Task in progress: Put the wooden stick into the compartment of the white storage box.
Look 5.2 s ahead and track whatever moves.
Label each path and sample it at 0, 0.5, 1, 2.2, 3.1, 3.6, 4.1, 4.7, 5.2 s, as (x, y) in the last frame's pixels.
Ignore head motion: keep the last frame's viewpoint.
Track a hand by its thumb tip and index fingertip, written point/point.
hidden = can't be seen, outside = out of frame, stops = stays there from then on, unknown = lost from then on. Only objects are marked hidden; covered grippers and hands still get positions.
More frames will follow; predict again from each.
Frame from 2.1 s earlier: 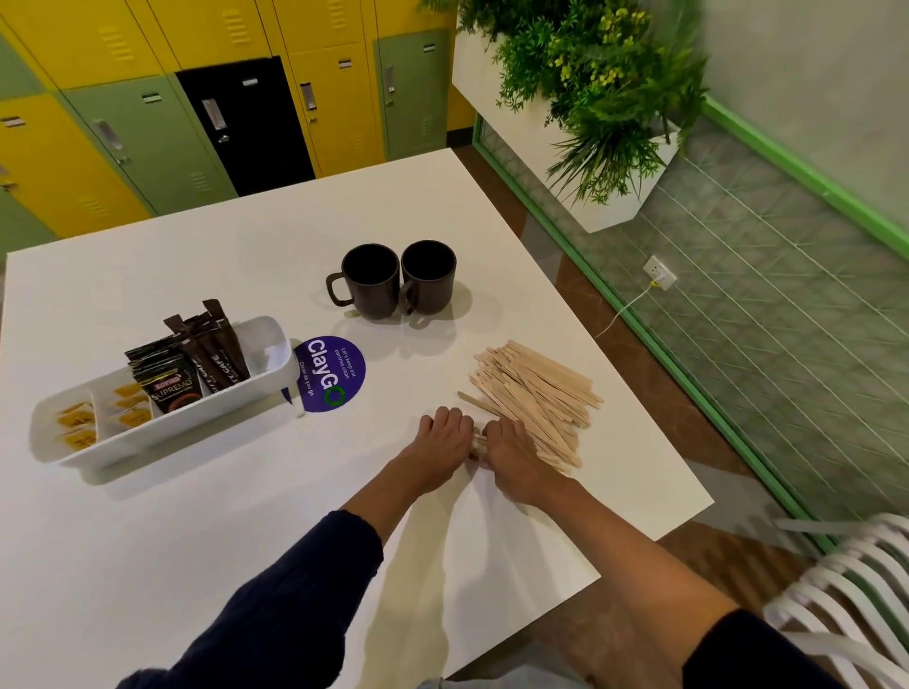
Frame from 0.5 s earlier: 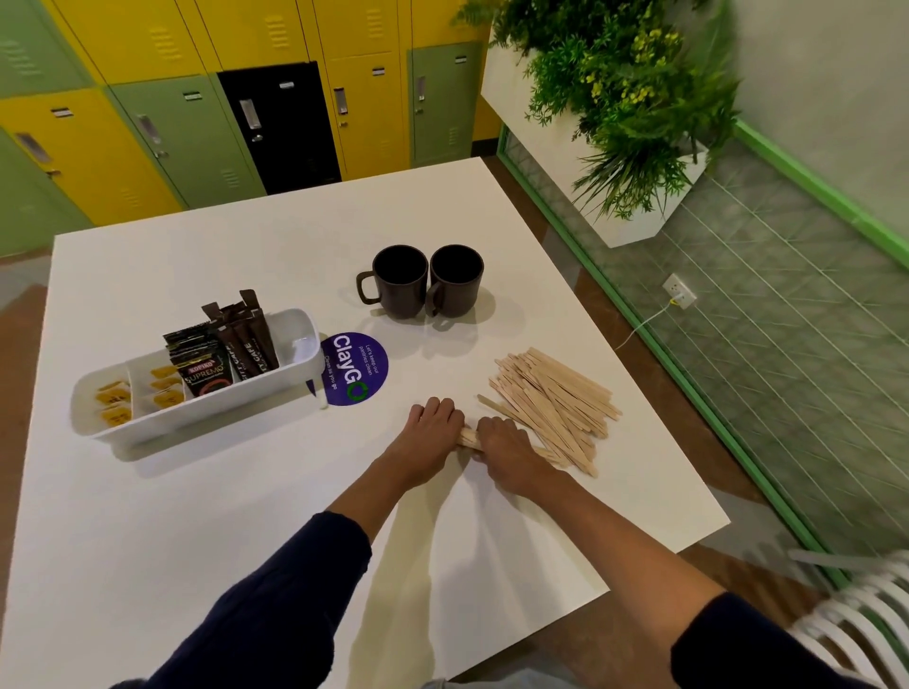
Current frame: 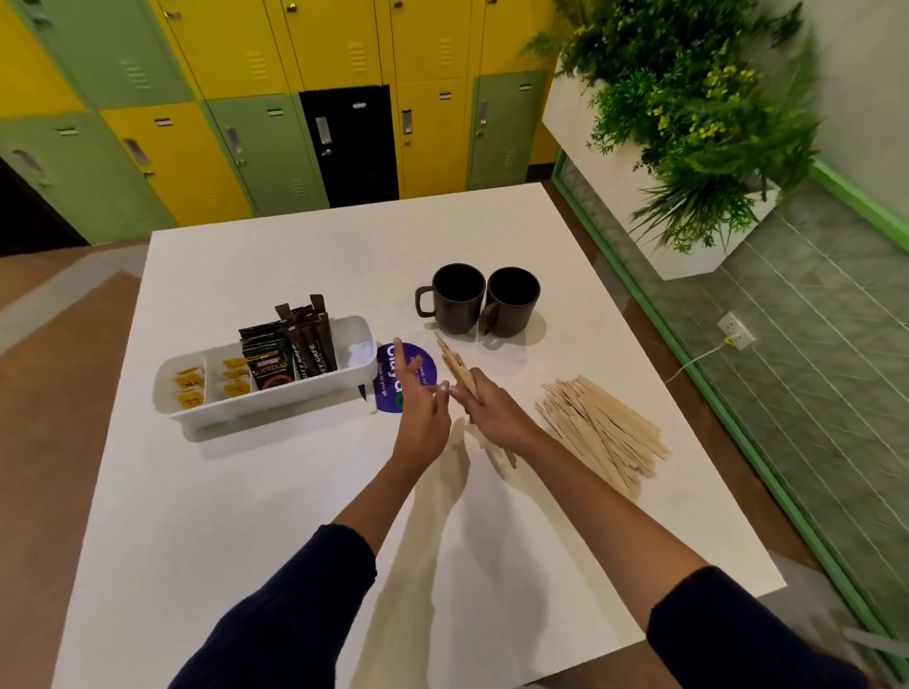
bundle of wooden sticks: (467, 388) (434, 359) (401, 379) (386, 367) (360, 296) (348, 316) (352, 331) stops
single wooden stick: hidden hidden hidden hidden (352, 462) (352, 462) (352, 462) (378, 482) (448, 451)
left hand: (443, 386)/(403, 342) (423, 370)/(463, 379) (400, 400)/(409, 402) (376, 385)/(386, 388) (336, 362)/(341, 360) (340, 366)/(342, 369) (350, 394)/(338, 372) (387, 476)/(384, 468) (434, 459)/(437, 457)
right hand: (445, 382)/(452, 385) (392, 345)/(404, 357) (374, 333)/(387, 332) (359, 333)/(396, 309) (340, 250)/(344, 272) (325, 276)/(335, 292) (337, 279)/(351, 271) (425, 383)/(429, 380) (543, 442)/(588, 422)

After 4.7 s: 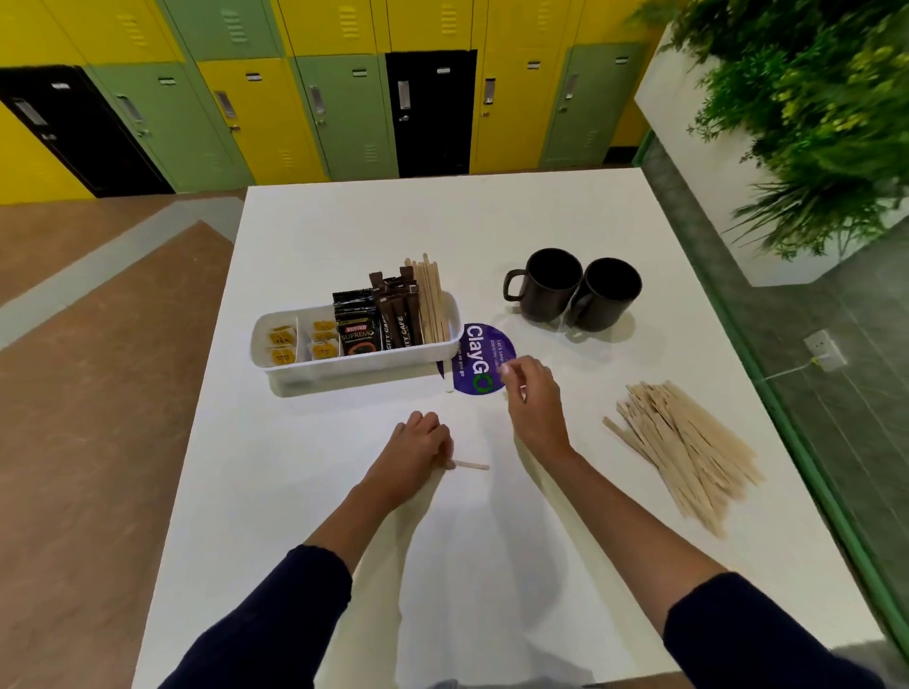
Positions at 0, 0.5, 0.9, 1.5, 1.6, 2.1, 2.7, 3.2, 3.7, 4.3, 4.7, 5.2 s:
single wooden stick: (454, 463) (532, 443) (570, 455) (572, 457) (573, 455) (579, 449) (567, 435) hidden hidden hidden hidden hidden
bundle of wooden sticks: hidden (646, 447) (652, 446) (646, 442) (645, 441) (632, 441) (572, 430) (525, 381) (507, 392) (469, 378) (446, 328) (447, 272)
left hand: (454, 456)/(450, 447) (504, 446)/(509, 445) (549, 442)/(545, 449) (555, 447)/(558, 461) (555, 448)/(562, 466) (562, 440)/(574, 463) (550, 417)/(560, 445) (499, 408)/(548, 431) (498, 416)/(514, 410) (464, 394)/(470, 393) (432, 363)/(449, 359) (421, 339)/(418, 333)
right hand: (503, 369)/(504, 365) (617, 443)/(669, 429) (643, 459)/(682, 445) (644, 468)/(668, 446) (646, 470)/(668, 447) (620, 419)/(632, 412) (561, 397)/(554, 400) (524, 356)/(521, 348) (496, 348)/(492, 359) (457, 348)/(451, 363) (430, 306)/(438, 323) (434, 251)/(440, 266)

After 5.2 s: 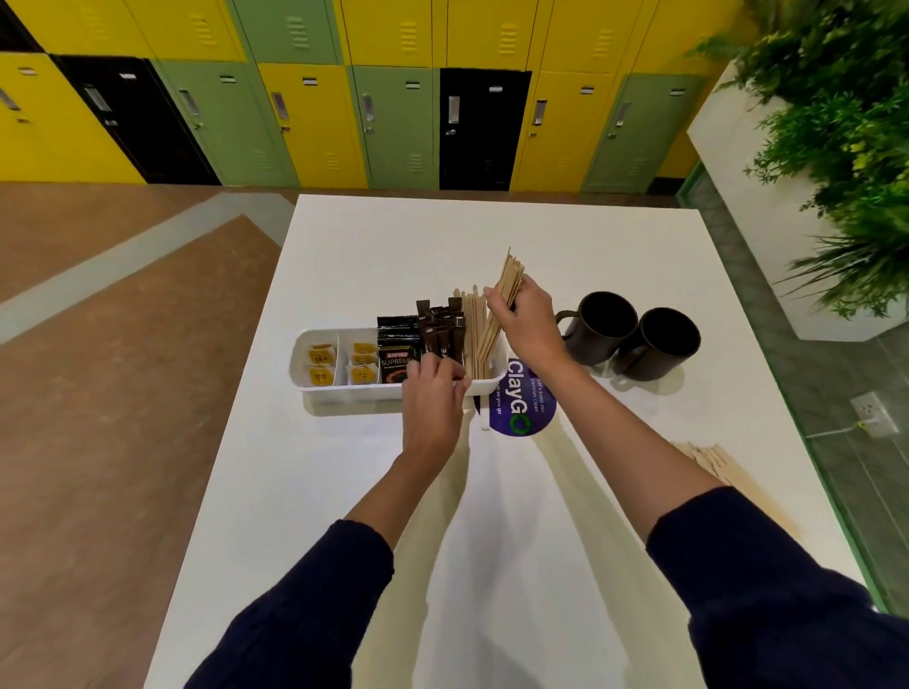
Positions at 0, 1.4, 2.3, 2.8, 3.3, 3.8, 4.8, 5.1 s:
bundle of wooden sticks: (498, 310) (487, 334) hidden hidden hidden hidden hidden hidden
bundle of wooden sticks: hidden hidden (709, 511) (705, 522) (688, 522) (682, 524) (672, 425) (623, 426)
left hand: (462, 375)/(459, 367) (462, 378)/(461, 372) (654, 504)/(681, 472) (681, 504)/(704, 489) (657, 486)/(677, 483) (626, 511)/(634, 510) (605, 452)/(631, 477) (605, 429)/(634, 434)
right hand: (487, 287)/(492, 303) (493, 293)/(486, 265) (670, 532)/(723, 512) (670, 528)/(713, 510) (673, 524)/(698, 508) (699, 536)/(687, 512) (653, 415)/(640, 413) (605, 402)/(606, 398)

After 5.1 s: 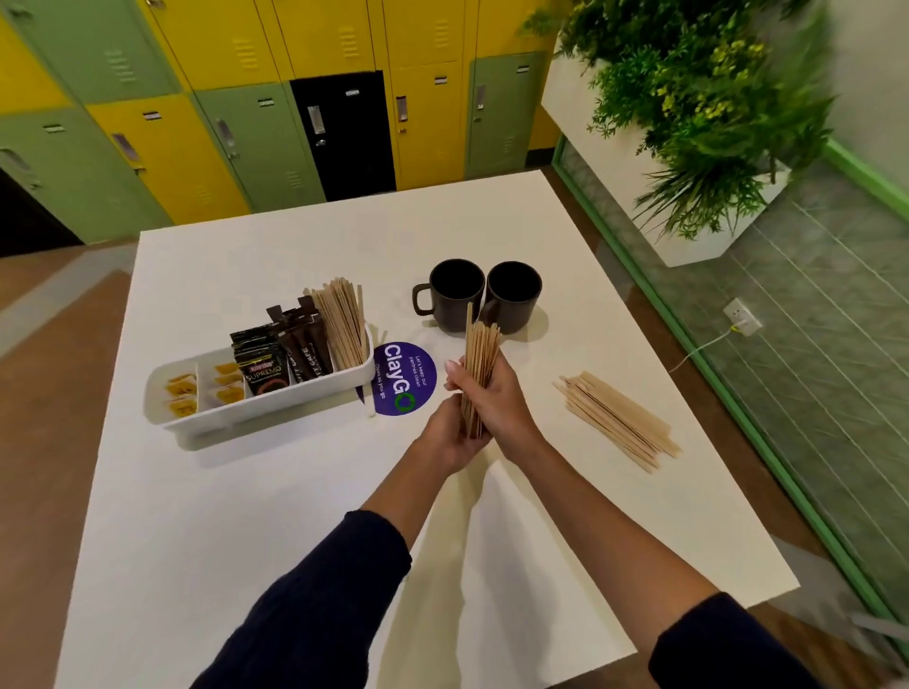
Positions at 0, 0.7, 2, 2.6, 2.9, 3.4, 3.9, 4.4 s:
bundle of wooden sticks: (477, 375) (363, 316) (340, 318) (327, 322) (335, 329) (335, 320) hidden hidden
left hand: (470, 383)/(497, 380) (342, 358)/(358, 361) (316, 372)/(325, 367) (317, 373)/(325, 367) (317, 374)/(326, 367) (321, 366)/(326, 362) (485, 395)/(485, 379) (588, 419)/(612, 368)
right hand: (450, 357)/(457, 354) (346, 289)/(353, 308) (317, 324)/(343, 303) (295, 296)/(299, 273) (304, 302)/(306, 297) (324, 295)/(321, 273) (524, 373)/(528, 370) (604, 441)/(643, 394)

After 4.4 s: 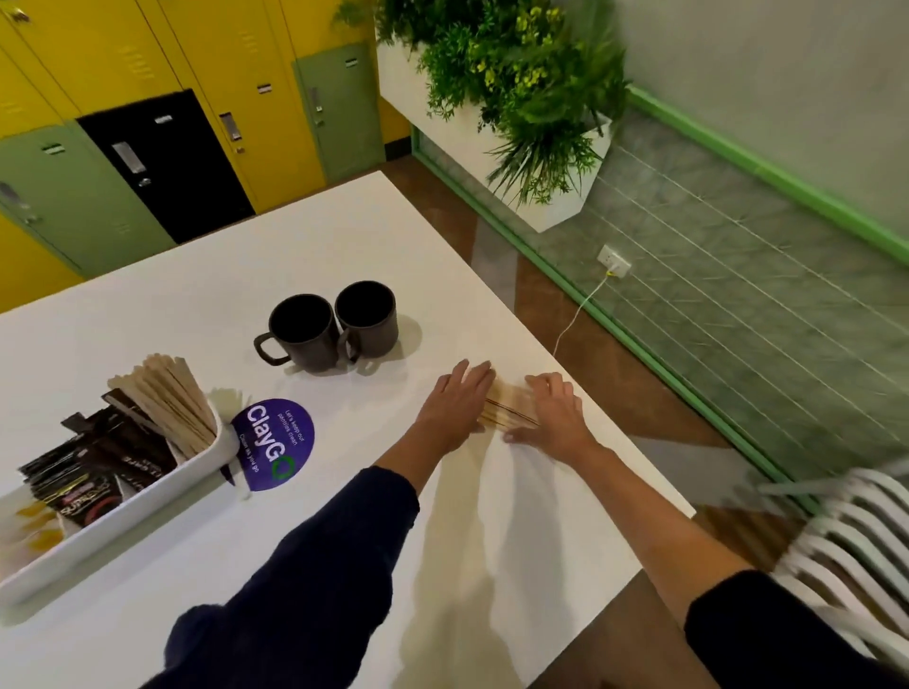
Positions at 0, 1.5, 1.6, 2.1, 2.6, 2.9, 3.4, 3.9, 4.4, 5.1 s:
bundle of wooden sticks: (508, 406) (492, 422) (490, 424) (451, 421) (348, 401) (288, 417) (257, 443) (180, 395) (161, 404) (164, 405)
left hand: (480, 420)/(489, 362) (459, 420)/(466, 411) (458, 418)/(467, 408) (424, 415)/(433, 400) (290, 413)/(312, 420) (301, 457)/(340, 461) (272, 468)/(283, 456) (184, 450)/(216, 446) (167, 469)/(166, 457) (165, 464)/(166, 461)
right hand: (501, 437)/(526, 377) (511, 425)/(494, 405) (511, 427)/(495, 408) (437, 436)/(452, 427) (322, 406)/(349, 429) (245, 424)/(266, 452) (206, 418)/(220, 428) (136, 394)/(145, 407) (131, 402)/(162, 408) (122, 426)/(164, 387)

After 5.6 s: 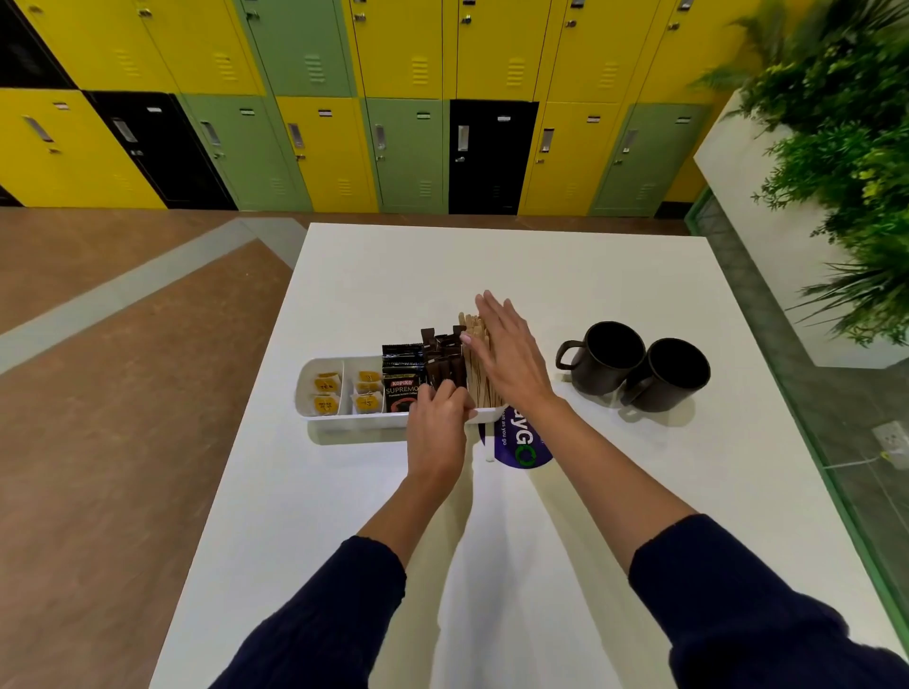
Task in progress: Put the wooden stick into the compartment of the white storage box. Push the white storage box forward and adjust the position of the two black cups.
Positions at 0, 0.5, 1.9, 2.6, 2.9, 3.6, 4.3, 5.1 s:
white storage box: (403, 392) (403, 392) (406, 393) (398, 376) (381, 320) (387, 234) stops
left hand: (469, 403)/(469, 398) (467, 403)/(469, 400) (345, 413)/(335, 395) (296, 385)/(292, 383) (283, 321)/(282, 320) (310, 236)/(307, 238) (313, 241)/(308, 244) (440, 316)/(445, 307)
right hand: (466, 332)/(481, 294) (469, 333)/(460, 305) (519, 376)/(519, 375) (505, 376)/(508, 381) (491, 323)/(488, 335) (484, 244)/(484, 256) (479, 244)/(478, 253) (492, 339)/(493, 349)

